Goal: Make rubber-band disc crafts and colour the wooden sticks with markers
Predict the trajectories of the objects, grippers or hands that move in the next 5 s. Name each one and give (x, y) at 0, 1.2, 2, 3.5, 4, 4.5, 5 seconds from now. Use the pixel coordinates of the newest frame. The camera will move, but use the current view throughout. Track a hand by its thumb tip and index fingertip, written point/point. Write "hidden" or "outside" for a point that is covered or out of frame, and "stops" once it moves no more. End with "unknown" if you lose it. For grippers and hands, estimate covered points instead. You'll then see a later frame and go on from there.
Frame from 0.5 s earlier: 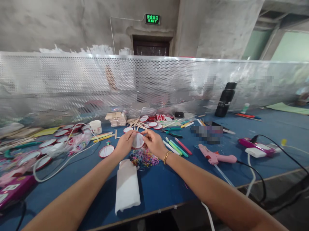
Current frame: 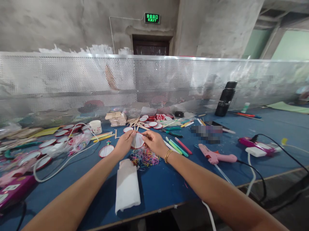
white disc with red rim: (138, 141) (139, 138) (139, 138) (146, 131) (146, 132) (148, 129) (142, 138)
left hand: (137, 132)/(139, 136) (138, 135)/(139, 137) (135, 132)/(136, 135) (142, 139)/(142, 141) (142, 140)/(143, 142) (140, 137)/(141, 138) (137, 132)/(140, 132)
right hand: (142, 138)/(141, 137) (143, 140)/(145, 140) (144, 140)/(146, 140) (151, 133)/(153, 131) (150, 133)/(153, 132) (152, 131)/(154, 130) (146, 135)/(148, 135)

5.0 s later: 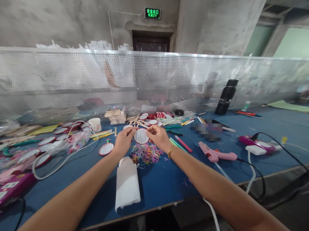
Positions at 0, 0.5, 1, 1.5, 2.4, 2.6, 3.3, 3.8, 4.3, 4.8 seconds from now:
white disc with red rim: (141, 136) (141, 135) (140, 133) (127, 132) (131, 140) (123, 139) stops
bunch of wooden craft sticks: hidden hidden hidden hidden hidden hidden hidden (140, 119) (131, 126) (137, 129)
left hand: (136, 130)/(139, 129) (139, 130)/(139, 132) (138, 131)/(137, 133) (122, 131)/(122, 131) (135, 134)/(133, 138) (131, 131)/(128, 140) (130, 128)/(127, 136) (134, 128)/(134, 129) (135, 125)/(135, 128) (141, 133)/(141, 133)
right hand: (146, 133)/(147, 133) (146, 132)/(147, 132) (146, 131)/(148, 130) (148, 132)/(148, 131) (156, 122)/(156, 127) (160, 120)/(162, 128) (148, 129)/(148, 128) (145, 124)/(145, 125) (165, 127)/(166, 129) (179, 140)/(180, 143)

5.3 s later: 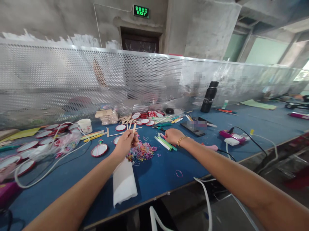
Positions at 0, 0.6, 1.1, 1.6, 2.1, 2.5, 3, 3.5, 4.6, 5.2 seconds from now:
pink marker: (169, 140) (169, 140) (169, 140) (169, 140) (169, 140) (169, 140) (154, 134) (142, 129) (148, 129) (146, 132)
left hand: (136, 133)/(136, 134) (137, 135)/(138, 136) (138, 135)/(138, 136) (139, 134)/(138, 136) (139, 135)/(138, 137) (138, 134)/(137, 136) (133, 132)/(131, 133) (134, 132)/(134, 134) (144, 135)/(143, 139) (138, 132)/(137, 136)
right hand: (166, 138)/(168, 140) (158, 133)/(160, 134) (156, 132)/(155, 133) (155, 134)/(154, 134) (155, 136)/(157, 136) (166, 135)/(166, 134) (151, 130)/(153, 132) (139, 127)/(138, 123) (140, 128)/(142, 125) (140, 131)/(138, 130)

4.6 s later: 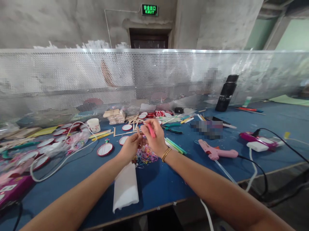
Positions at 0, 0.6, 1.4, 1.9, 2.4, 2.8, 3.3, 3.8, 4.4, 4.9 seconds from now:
pink marker: (150, 129) (147, 133) (146, 134) stops
left hand: (146, 135)/(146, 140) (140, 133)/(140, 136) (138, 133)/(141, 135) (143, 135)/(144, 135) stops
right hand: (142, 127)/(145, 124) (142, 131)/(141, 130) (141, 132)/(141, 132) stops

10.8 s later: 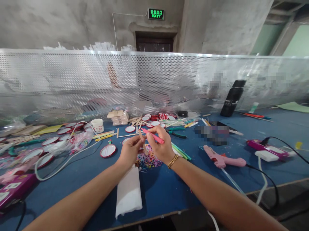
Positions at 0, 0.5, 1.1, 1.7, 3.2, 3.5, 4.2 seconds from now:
bunch of wooden craft sticks: (141, 137) (142, 137) (141, 136) (139, 139) (143, 124) (146, 122) (137, 130)
pink marker: (153, 136) (154, 135) (156, 134) (152, 136) (156, 135) (159, 133) (152, 139)
yellow marker: (104, 137) (104, 137) (104, 137) (104, 137) hidden (95, 117) (30, 150)
left hand: (148, 139)/(149, 139) (149, 139)/(148, 138) (148, 138)/(147, 138) (139, 132)/(137, 136) (118, 141)/(120, 137) (92, 122)/(90, 116) (146, 132)/(144, 137)
right hand: (148, 134)/(148, 134) (150, 133)/(149, 133) (151, 132)/(150, 132) (145, 135)/(145, 132) (149, 132)/(149, 131) (152, 130)/(150, 129) (142, 138)/(144, 135)

